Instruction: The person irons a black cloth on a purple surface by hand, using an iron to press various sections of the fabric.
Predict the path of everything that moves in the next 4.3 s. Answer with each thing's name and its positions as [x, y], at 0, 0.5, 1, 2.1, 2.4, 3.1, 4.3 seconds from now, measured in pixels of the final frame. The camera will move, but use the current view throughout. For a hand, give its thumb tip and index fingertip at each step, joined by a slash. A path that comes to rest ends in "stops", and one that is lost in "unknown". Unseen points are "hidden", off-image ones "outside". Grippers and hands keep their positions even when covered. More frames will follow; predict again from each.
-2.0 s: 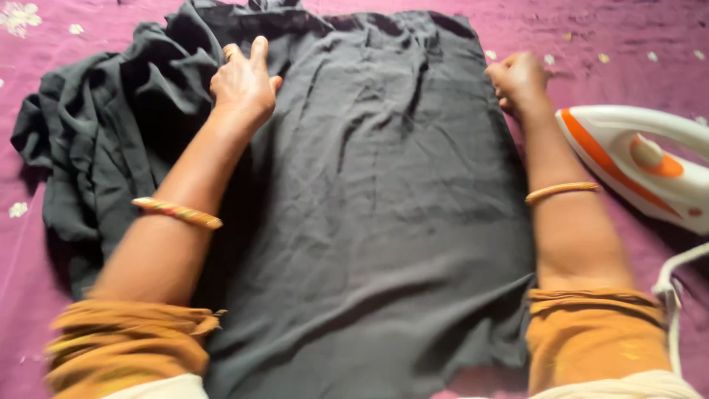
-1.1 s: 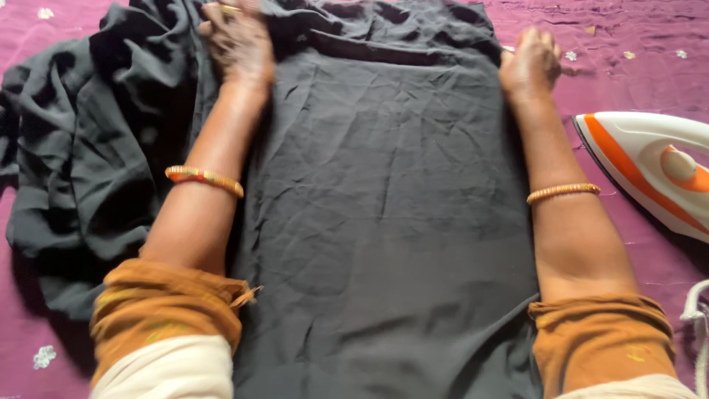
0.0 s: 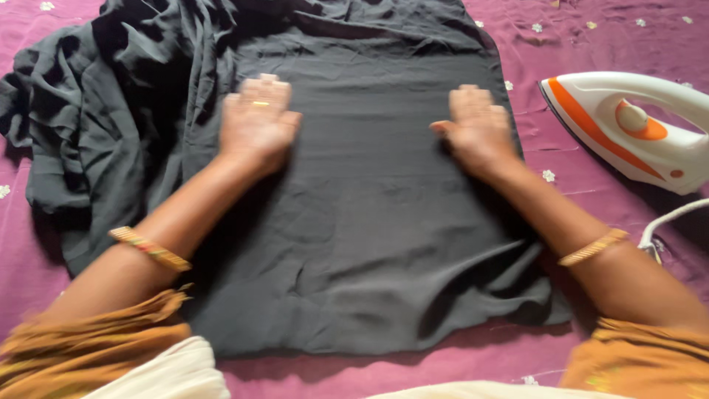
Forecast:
white and orange iron: [629, 129] [629, 129] [632, 130] [510, 84] [535, 160] [510, 97] [482, 97]
left hand: [294, 119]/[279, 89] [388, 182]/[379, 133] [364, 176]/[358, 141] [278, 130]/[256, 97] [278, 132]/[255, 99] [288, 126]/[267, 93] [288, 126]/[267, 93]
right hand: [435, 130]/[455, 99] [428, 211]/[443, 156] [636, 114]/[642, 67] [505, 59]/[516, 33] [533, 138]/[540, 98] [505, 70]/[520, 53] [476, 73]/[483, 45]

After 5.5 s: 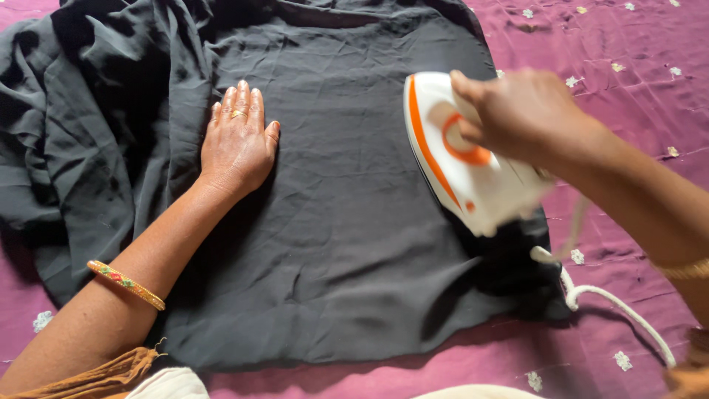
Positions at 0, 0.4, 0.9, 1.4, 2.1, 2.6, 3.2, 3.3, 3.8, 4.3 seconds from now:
white and orange iron: [471, 150] [427, 65] [448, 167] [431, 133] [410, 114] [402, 150] [367, 82] [371, 109] [376, 169] [352, 61]
right hand: [469, 126]/[461, 83] [419, 41]/[425, 20] [442, 137]/[441, 88] [420, 105]/[423, 69] [397, 87]/[406, 53] [391, 123]/[392, 81] [354, 50]/[359, 24] [356, 82]/[364, 50] [365, 136]/[365, 91] [341, 30]/[355, 19]

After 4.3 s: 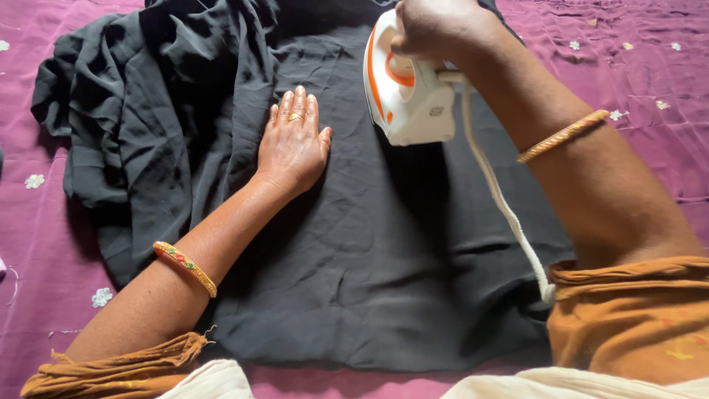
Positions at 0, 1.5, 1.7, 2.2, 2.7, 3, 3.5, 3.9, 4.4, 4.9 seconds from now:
white and orange iron: [407, 78] [414, 116] [432, 205] [409, 117] [474, 67] [519, 67] [479, 38] [509, 43] [457, 44] [474, 104]
right hand: [401, 48]/[415, 39] [406, 86]/[419, 62] [428, 174]/[426, 118] [401, 95]/[398, 56] [483, 44]/[482, 25] [501, 49]/[524, 14] [489, 20]/[492, 1] [503, 18]/[504, 1] [462, 13]/outside [465, 110]/[464, 71]

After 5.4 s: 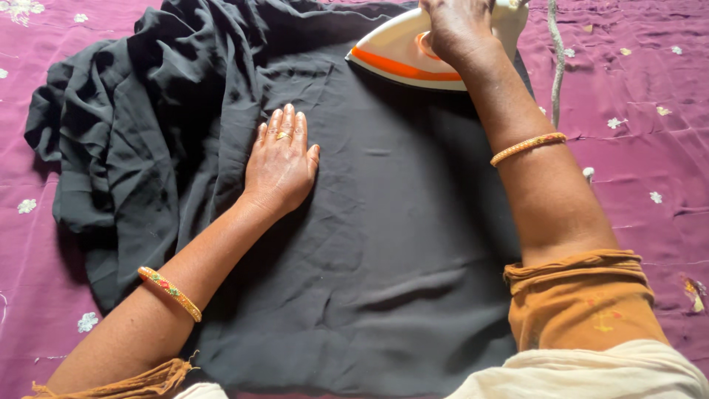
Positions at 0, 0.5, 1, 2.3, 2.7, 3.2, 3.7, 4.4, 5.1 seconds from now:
white and orange iron: [436, 49] [476, 146] [527, 148] [602, 224] [557, 110] [576, 145] [571, 116] [629, 116] [629, 116]
left hand: [315, 147]/[296, 112] [315, 147]/[297, 112] [316, 147]/[297, 113] [316, 147]/[297, 112] [315, 147]/[297, 113] [314, 148]/[295, 113] [314, 148]/[297, 113] [275, 186]/[272, 179] [281, 181]/[279, 179]
right hand: [426, 39]/[427, 7] [469, 148]/[470, 114] [516, 154]/[525, 116] [590, 205]/[585, 149] [535, 76]/[559, 65] [562, 115]/[581, 99] [565, 88]/[575, 70] [558, 185]/[564, 181] [547, 181]/[554, 179]

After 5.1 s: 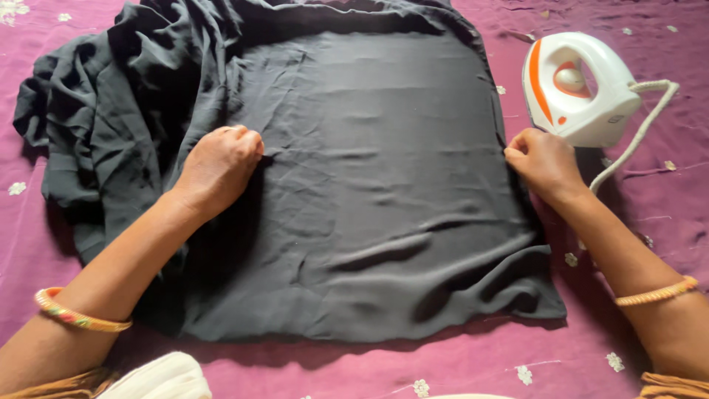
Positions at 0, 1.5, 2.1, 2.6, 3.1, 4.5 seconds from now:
black cloth garment: [305, 168] [295, 191] stops
white and orange iron: [576, 89] [576, 89] [574, 84] [525, 89] [508, 144] [473, 98]
left hand: [255, 155]/[253, 153] [338, 112]/[325, 80] [292, 74]/[290, 63] [337, 104]/[330, 78] [349, 117]/[337, 84] [323, 112]/[310, 80]
right hand: [507, 150]/[514, 149] [412, 102]/[422, 68] [573, 64]/[605, 55] [531, 74]/[538, 31] [510, 129]/[514, 81] [470, 84]/[463, 40]

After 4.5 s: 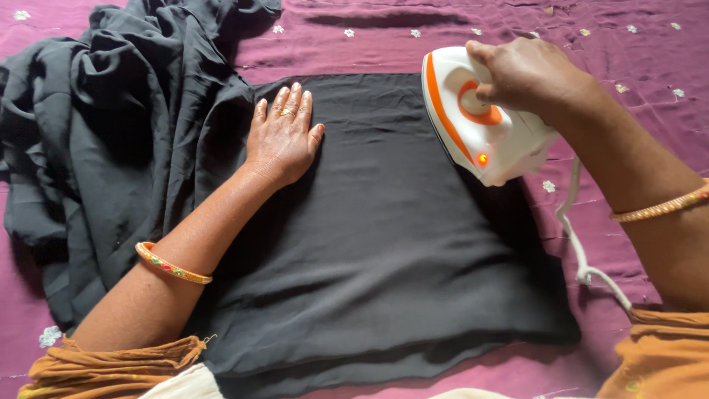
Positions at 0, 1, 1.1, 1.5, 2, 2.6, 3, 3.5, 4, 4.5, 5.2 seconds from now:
white and orange iron: [485, 114] [445, 111] [447, 131] [443, 154] [404, 124] [375, 119] [383, 184] [346, 110] [357, 204] [351, 116] [462, 86]
left hand: [321, 126]/[306, 90] [313, 120]/[298, 86] [311, 119]/[295, 85] [309, 120]/[294, 86] [304, 116]/[291, 83] [301, 113]/[289, 81] [299, 113]/[288, 81] [300, 112]/[288, 80] [297, 113]/[288, 81] [292, 109]/[283, 81] [291, 109]/[281, 80]
right hand: [480, 96]/[471, 47] [442, 94]/[428, 41] [447, 115]/[431, 58] [442, 138]/[419, 78] [402, 108]/[389, 58] [369, 96]/[371, 63] [378, 160]/[382, 116] [335, 86]/[348, 62] [348, 168]/[364, 140] [343, 94]/[336, 54] [459, 75]/[453, 42]

